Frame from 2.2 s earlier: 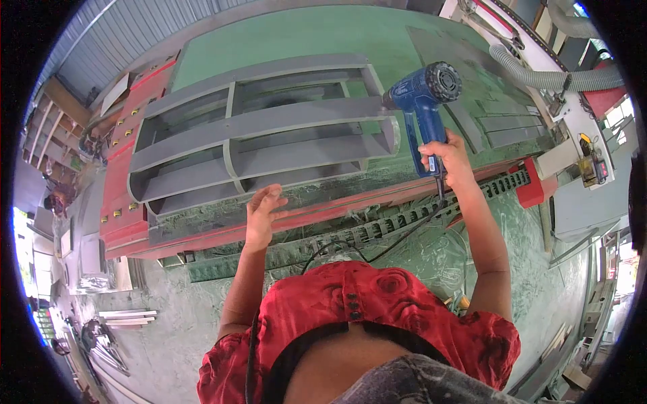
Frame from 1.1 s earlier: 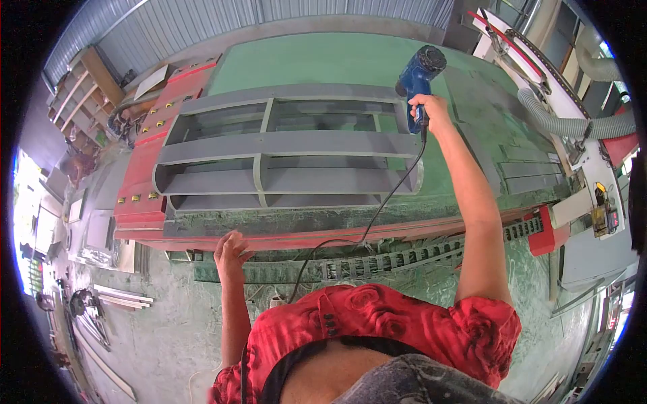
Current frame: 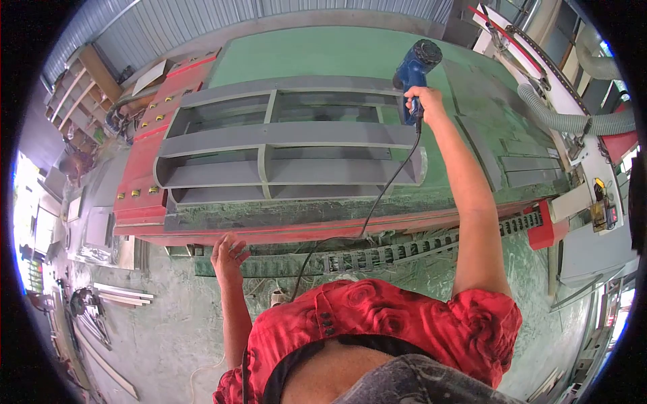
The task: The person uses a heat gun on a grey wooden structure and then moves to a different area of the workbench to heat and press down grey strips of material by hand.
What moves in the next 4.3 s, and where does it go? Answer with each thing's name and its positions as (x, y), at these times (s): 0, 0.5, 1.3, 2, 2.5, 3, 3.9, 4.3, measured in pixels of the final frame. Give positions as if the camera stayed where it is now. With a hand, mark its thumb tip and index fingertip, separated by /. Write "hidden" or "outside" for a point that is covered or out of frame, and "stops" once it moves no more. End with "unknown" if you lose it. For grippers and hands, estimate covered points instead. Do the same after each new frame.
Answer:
blue heat gun: (416, 69) (374, 63) (345, 60) (307, 62) (290, 62) (241, 67) (228, 73) (202, 78)
left hand: (225, 240)/(229, 233) (217, 244)/(223, 237) (204, 245)/(209, 239) (186, 248)/(192, 243) (177, 252)/(184, 245) (167, 251)/(173, 246) (155, 255)/(161, 251) (153, 256)/(159, 252)
right hand: (407, 92)/(411, 92) (370, 90)/(374, 90) (342, 88)/(347, 88) (306, 88)/(310, 88) (289, 87)/(294, 87) (242, 93)/(248, 91) (229, 98)/(235, 95) (205, 100)/(208, 100)

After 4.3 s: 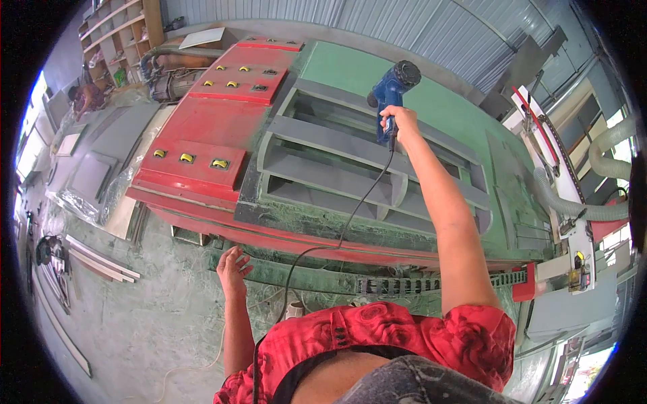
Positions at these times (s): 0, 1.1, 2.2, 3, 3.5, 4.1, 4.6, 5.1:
blue heat gun: (391, 89) (341, 71) (303, 78) (300, 109) (304, 124) (388, 252) (402, 322) (356, 279)
left hand: (232, 251)/(237, 248) (217, 256)/(221, 252) (218, 239)/(224, 234) (230, 251)/(236, 247) (230, 262)/(236, 257) (279, 290)/(283, 284) (343, 339)/(346, 329) (371, 338)/(376, 316)
right hand: (384, 111)/(386, 112) (337, 92)/(340, 94) (309, 114)/(314, 112) (310, 152)/(316, 144) (313, 172)/(318, 166) (391, 303)/(393, 286) (395, 365)/(401, 349) (360, 327)/(366, 307)

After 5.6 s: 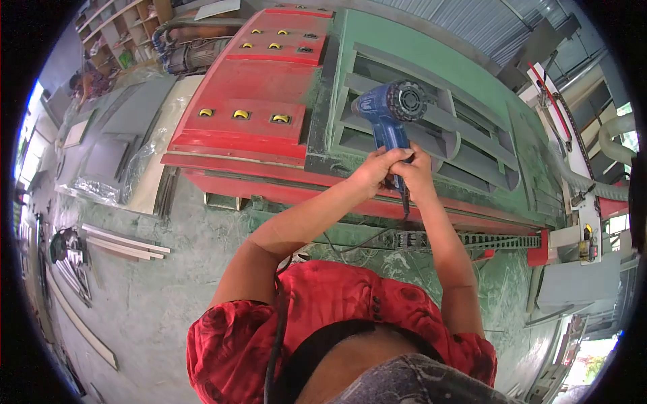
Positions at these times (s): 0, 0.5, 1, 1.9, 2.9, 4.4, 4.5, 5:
blue heat gun: (385, 111) (377, 108) (384, 127) (417, 131) (462, 147) (387, 66) (381, 65) (372, 68)
left hand: (407, 152)/(402, 157) (387, 144)/(388, 152) (394, 148)/(393, 157) (424, 168)/(419, 176) (470, 183)/(459, 184) (404, 105)/(399, 114) (398, 102)/(393, 111) (389, 104)/(386, 116)
right hand: (392, 165)/(394, 150) (377, 155)/(381, 149) (378, 164)/(382, 156) (409, 174)/(413, 166) (456, 186)/(457, 177) (386, 116)/(391, 108) (380, 112)/(385, 106) (372, 115)/(375, 107)

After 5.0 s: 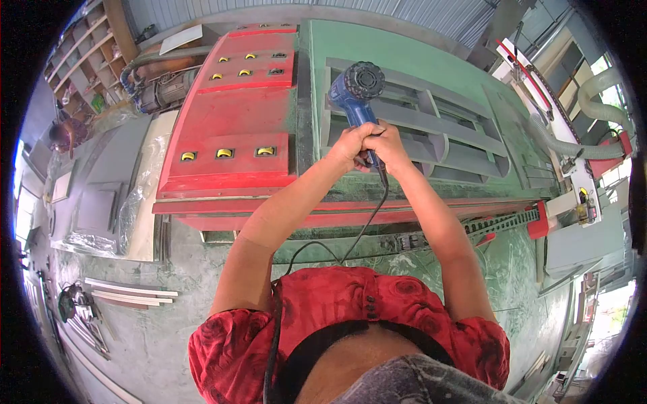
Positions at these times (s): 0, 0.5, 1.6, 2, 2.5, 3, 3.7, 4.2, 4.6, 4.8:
blue heat gun: (355, 91) (356, 96) (424, 110) (425, 113) (449, 123) (454, 132) (439, 184) (475, 201) (530, 240) (539, 247)
left hand: (378, 128)/(375, 139) (376, 131)/(376, 140) (437, 146)/(430, 154) (438, 148)/(432, 156) (457, 158)/(450, 163) (455, 165)/(451, 171) (435, 218)/(432, 206) (471, 235)/(469, 222) (524, 267)/(525, 257) (532, 271)/(534, 262)
right hand: (362, 143)/(363, 132) (361, 147)/(363, 136) (421, 156)/(422, 147) (421, 158)/(424, 149) (442, 165)/(444, 158) (447, 176)/(449, 164) (443, 265)/(458, 250) (394, 371)/(392, 375) (471, 343)/(470, 344) (496, 329)/(496, 329)

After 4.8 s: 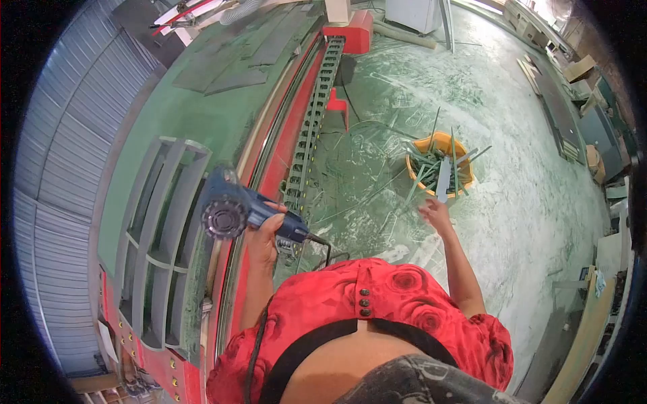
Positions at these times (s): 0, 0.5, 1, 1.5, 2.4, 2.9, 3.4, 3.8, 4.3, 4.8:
blue heat gun: (235, 205) (295, 92) (333, 42) (354, 10) (285, 26) (282, 30) (281, 25) (280, 14) (276, 22) (277, 24)
long grey strip: (280, 37) (280, 37) (280, 37) (280, 37) (287, 31) (287, 34) (287, 32) (276, 45) (269, 59) (272, 56)
left hand: (279, 219)/(270, 205) (327, 106)/(321, 96) (350, 50)/(345, 49) (342, 37)/(337, 41) (278, 57)/(258, 57) (277, 61)/(258, 61) (272, 60)/(256, 59) (255, 76)/(240, 72) (243, 96)/(228, 90) (251, 83)/(233, 78)
right hand: (419, 211)/(424, 202) (339, 129)/(336, 95) (338, 72)/(341, 57) (366, 27)/(362, 21) (307, 30)/(301, 28) (303, 31)/(296, 32) (302, 27)/(295, 28) (299, 18)/(295, 18) (296, 24)/(292, 24) (297, 26)/(292, 27)

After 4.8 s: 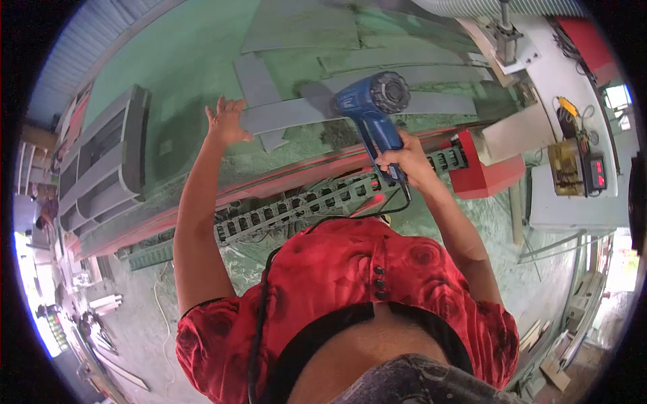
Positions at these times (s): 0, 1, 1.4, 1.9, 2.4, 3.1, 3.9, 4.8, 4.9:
blue heat gun: (370, 105) (432, 105) (430, 107) (429, 106) (464, 104) (464, 98) (471, 97) (476, 93) (477, 94)
left hand: (246, 140)/(241, 103) (276, 133)/(271, 102) (286, 132)/(280, 97) (330, 124)/(324, 94) (317, 130)/(309, 101) (301, 134)/(293, 105) stops
right hand: (379, 159)/(382, 141) (427, 147)/(431, 141) (425, 149)/(430, 140) (424, 150)/(429, 139) (452, 143)/(458, 135) (453, 129)/(458, 125) (461, 126)/(465, 123) (468, 115)/(471, 113) (468, 116)/(471, 114)

